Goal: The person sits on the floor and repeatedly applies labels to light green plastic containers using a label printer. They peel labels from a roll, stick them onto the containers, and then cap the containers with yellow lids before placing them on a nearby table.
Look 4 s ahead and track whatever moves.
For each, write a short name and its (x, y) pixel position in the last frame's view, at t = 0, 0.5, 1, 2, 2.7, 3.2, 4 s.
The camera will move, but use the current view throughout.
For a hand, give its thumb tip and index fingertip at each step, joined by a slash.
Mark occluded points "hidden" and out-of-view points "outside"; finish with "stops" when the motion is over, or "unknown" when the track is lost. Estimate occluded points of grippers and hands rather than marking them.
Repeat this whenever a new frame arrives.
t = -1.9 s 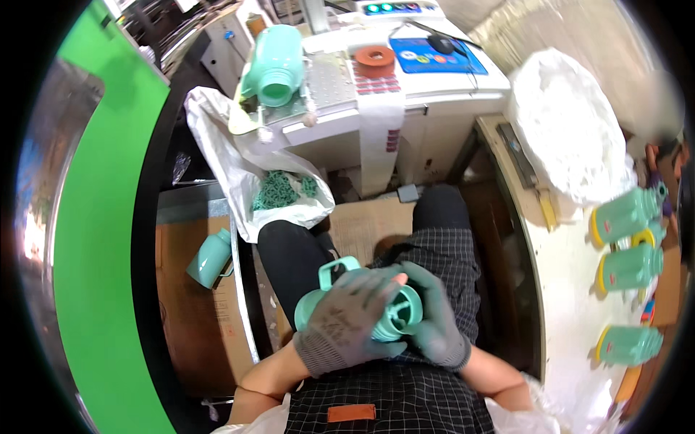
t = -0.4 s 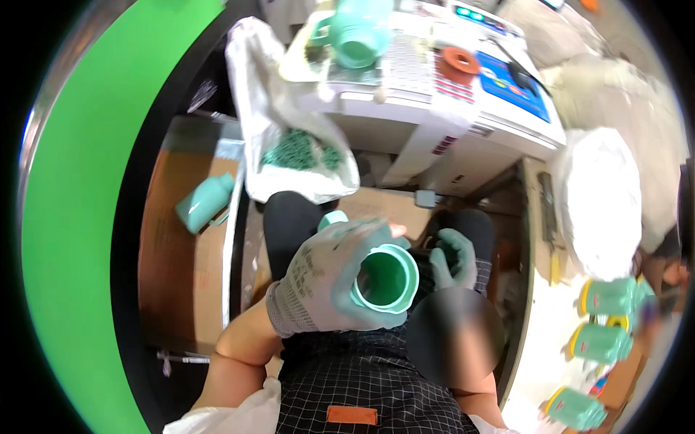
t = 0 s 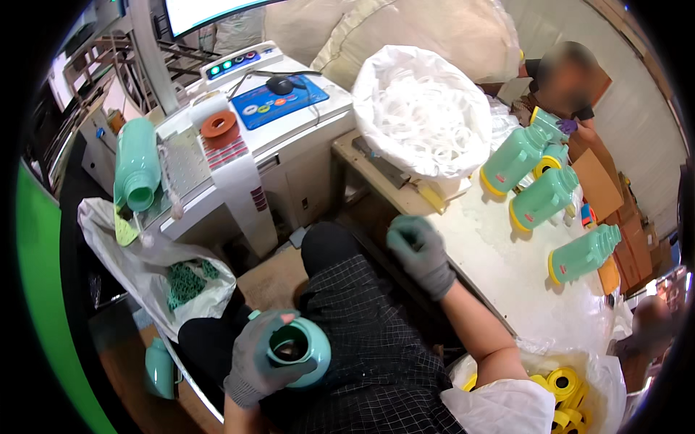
light green plastic jug: (295, 349) (301, 344) (294, 345) (295, 351) (299, 340) (302, 330) (302, 330)
white label backing strip: (245, 201) (245, 201) (245, 201) (245, 201) (245, 201) (245, 201) (231, 175)
left hand: (303, 368)/(286, 321) (317, 346)/(288, 301) (308, 350)/(289, 339) (298, 315)/(291, 301) (304, 299)/(295, 294) (245, 227)/(227, 226) (254, 202)/(242, 185)
right hand: (392, 237)/(394, 232) (415, 155)/(418, 150) (292, 309)/(283, 281) (302, 340)/(305, 321) (315, 328)/(318, 313) (330, 212)/(316, 217) (263, 214)/(255, 195)

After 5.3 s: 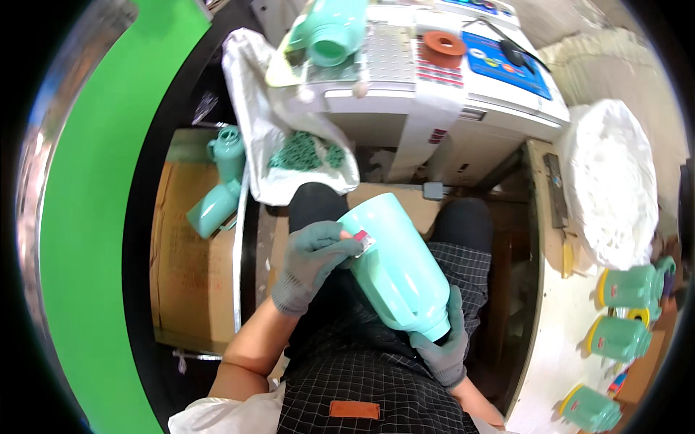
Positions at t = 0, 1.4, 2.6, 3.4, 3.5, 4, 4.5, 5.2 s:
light green plastic jug: (395, 266) (499, 113) (335, 21) stops
light green plastic jug: (333, 29) (289, 72) (347, 287) (404, 305) (405, 308) (405, 252) (393, 249) (397, 265)
yellow plastic lid: hidden hidden hidden (431, 428) (436, 431) (494, 312) (491, 240) (480, 262)
red and white barcode label: (363, 241) (474, 61) hidden hidden hidden hidden hidden hidden
left hand: (357, 245)/(355, 242) (302, 116)/(262, 59) (307, 265)/(313, 214) (353, 239)/(367, 201) (348, 238)/(360, 202) (305, 210)/(323, 207) (302, 230)/(323, 223) (319, 240)/(327, 232)
right hand: (414, 336)/(455, 288) (519, 190)/(556, 156) (362, 159)/(370, 117) (441, 427)/(450, 416) (445, 431)/(455, 421) (528, 305)/(522, 291) (480, 277)/(518, 233) (467, 316)/(494, 257)

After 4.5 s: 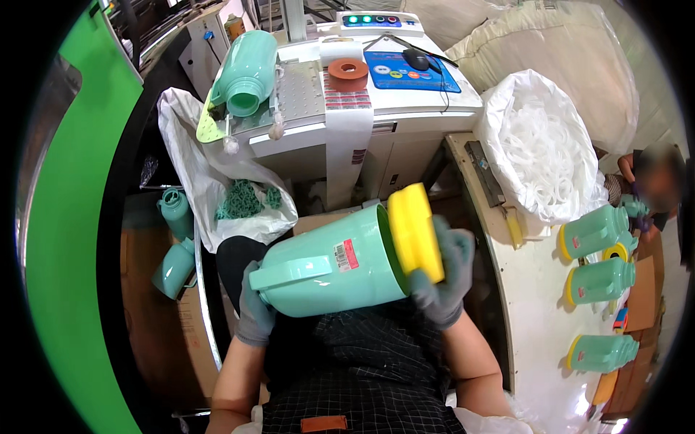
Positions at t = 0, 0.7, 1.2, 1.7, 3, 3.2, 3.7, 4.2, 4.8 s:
light green plastic jug: (329, 266) (326, 275) (375, 268) (578, 349) hidden hidden hidden (596, 347) (596, 347)
light green plastic jug: (175, 268) (175, 268) (175, 268) (175, 268) (167, 251) (243, 288) (292, 338) (295, 340) (288, 355)
yellow plastic lid: (416, 234) (409, 258) (436, 249) (537, 342) hidden hidden hidden (569, 344) (569, 344)
small green plastic sprue: hidden hidden hidden hidden hidden hidden (322, 331) (337, 342) hidden
left hand: (252, 270)/(270, 260) (269, 276)/(275, 268) (266, 263)/(265, 236) (370, 288)/(375, 258) (190, 275)/(187, 269) (231, 321)/(225, 302) (304, 358)/(283, 290) (347, 364)/(341, 296) (345, 381)/(356, 318)
right hand: (412, 269)/(437, 220) (408, 306)/(419, 247) (385, 311)/(408, 285) (561, 352)/(565, 356) (273, 245)/(279, 221) (284, 225)/(270, 217) (305, 364)/(318, 304) (362, 363)/(348, 317) (356, 373)/(337, 363)

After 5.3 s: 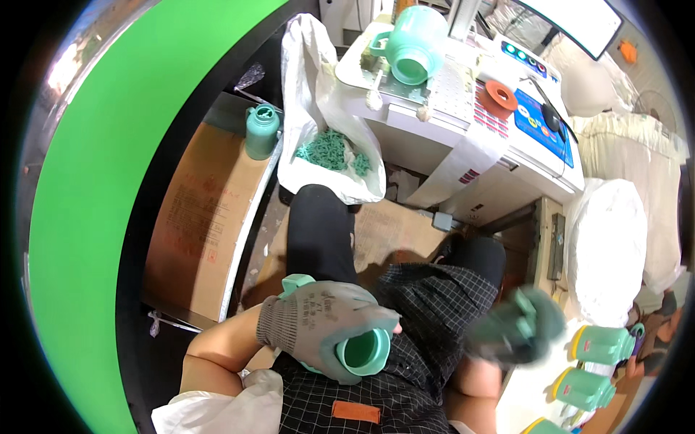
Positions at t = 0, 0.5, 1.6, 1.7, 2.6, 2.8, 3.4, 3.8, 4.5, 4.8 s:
light green plastic jug: (345, 336) (342, 305) (403, 297) (409, 299) (401, 308) (399, 301) (406, 304) (413, 300) stops
white label backing strip: (462, 168) (462, 168) (462, 168) (462, 168) (462, 168) (462, 168) (462, 168) (462, 168) (468, 161) (475, 156)
left hand: (357, 378)/(397, 327) (324, 327)/(361, 271) (410, 295)/(435, 229) (421, 295)/(447, 225) (436, 279)/(440, 264) (435, 266)/(440, 255) (443, 279)/(447, 269) (474, 220)/(467, 199) (466, 185)/(466, 157) (477, 190)/(480, 178)
right hand: (489, 291)/(512, 271) (437, 277)/(467, 255) (589, 290)/(593, 286) (545, 276)/(548, 270) (408, 304)/(431, 287) (423, 293)/(437, 286) (436, 308)/(452, 301) (441, 324)/(461, 310) (474, 200)/(474, 189) (470, 201)/(474, 187)

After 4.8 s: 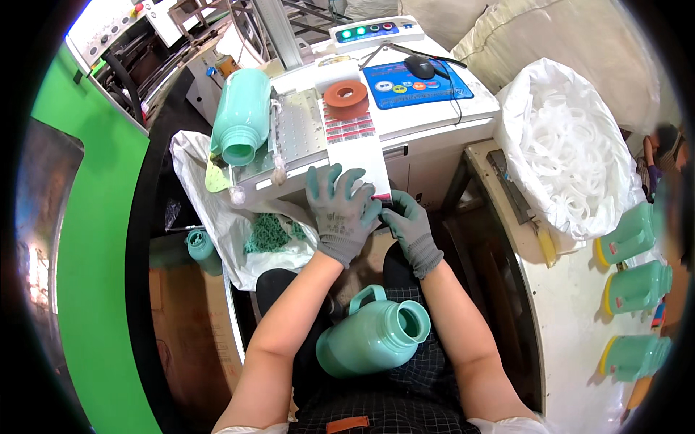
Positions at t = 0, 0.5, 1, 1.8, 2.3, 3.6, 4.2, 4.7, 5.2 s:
light green plastic jug: (242, 114) (242, 114) (242, 114) (242, 114) (236, 115) (254, 104) (237, 115) (243, 113) (243, 113)
light green plastic jug: (371, 337) (371, 337) (381, 326) (344, 330) (411, 237) (255, 104) (237, 115) (243, 113) (243, 113)
red and white barcode label: (382, 199) hidden hidden (305, 322) (387, 193) hidden hidden hidden hidden
left hand: (375, 203)/(368, 191) (363, 276)/(358, 269) (402, 380)/(401, 370) (294, 336)/(290, 342) (256, 164)/(248, 133) (317, 329)/(294, 300) (323, 331)/(302, 299) (315, 305)/(321, 260) (326, 297)/(335, 264)
right hand: (382, 214)/(379, 196) (425, 230)/(428, 211) (453, 360)/(444, 334) (389, 387)/(414, 330) (453, 315)/(485, 252) (247, 157)/(233, 119) (238, 184)/(218, 138) (500, 374)/(517, 360) unknown

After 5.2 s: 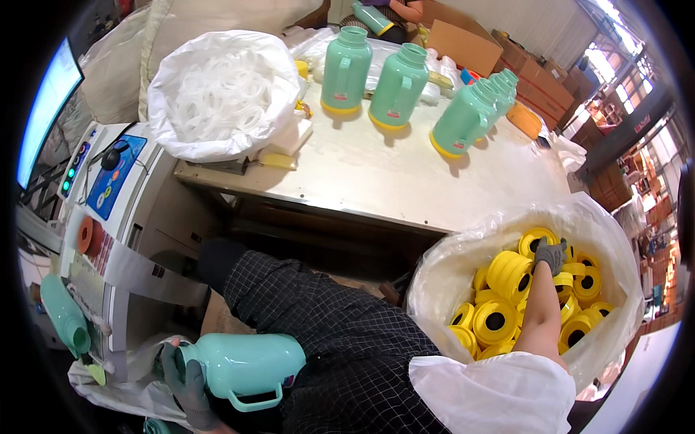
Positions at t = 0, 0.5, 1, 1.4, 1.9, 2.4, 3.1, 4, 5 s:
light green plastic jug: outside outside outside outside outside outside outside (166, 433) outside
yellow plastic lid: (538, 243) (349, 215) (268, 273) (212, 276) (209, 276) (228, 266) (487, 147) hidden hidden
red and white barcode label: (289, 381) (290, 384) (226, 325) (242, 320) (224, 313) hidden hidden hidden hidden
left hand: (190, 365)/(176, 342) (190, 384)/(174, 367) (206, 395)/(205, 379) (218, 378)/(220, 366) (209, 391)/(215, 376) (199, 350)/(144, 338) (284, 338)/(262, 322) (176, 426)/(167, 431) (280, 409)/(221, 376)
right hand: (547, 236)/(563, 241) (365, 200)/(364, 177) (274, 285)/(267, 262) (237, 302)/(207, 263) (229, 290)/(217, 271) (258, 346)/(241, 326) (479, 133)/(490, 129) (237, 286)/(228, 270) (269, 375)/(254, 376)

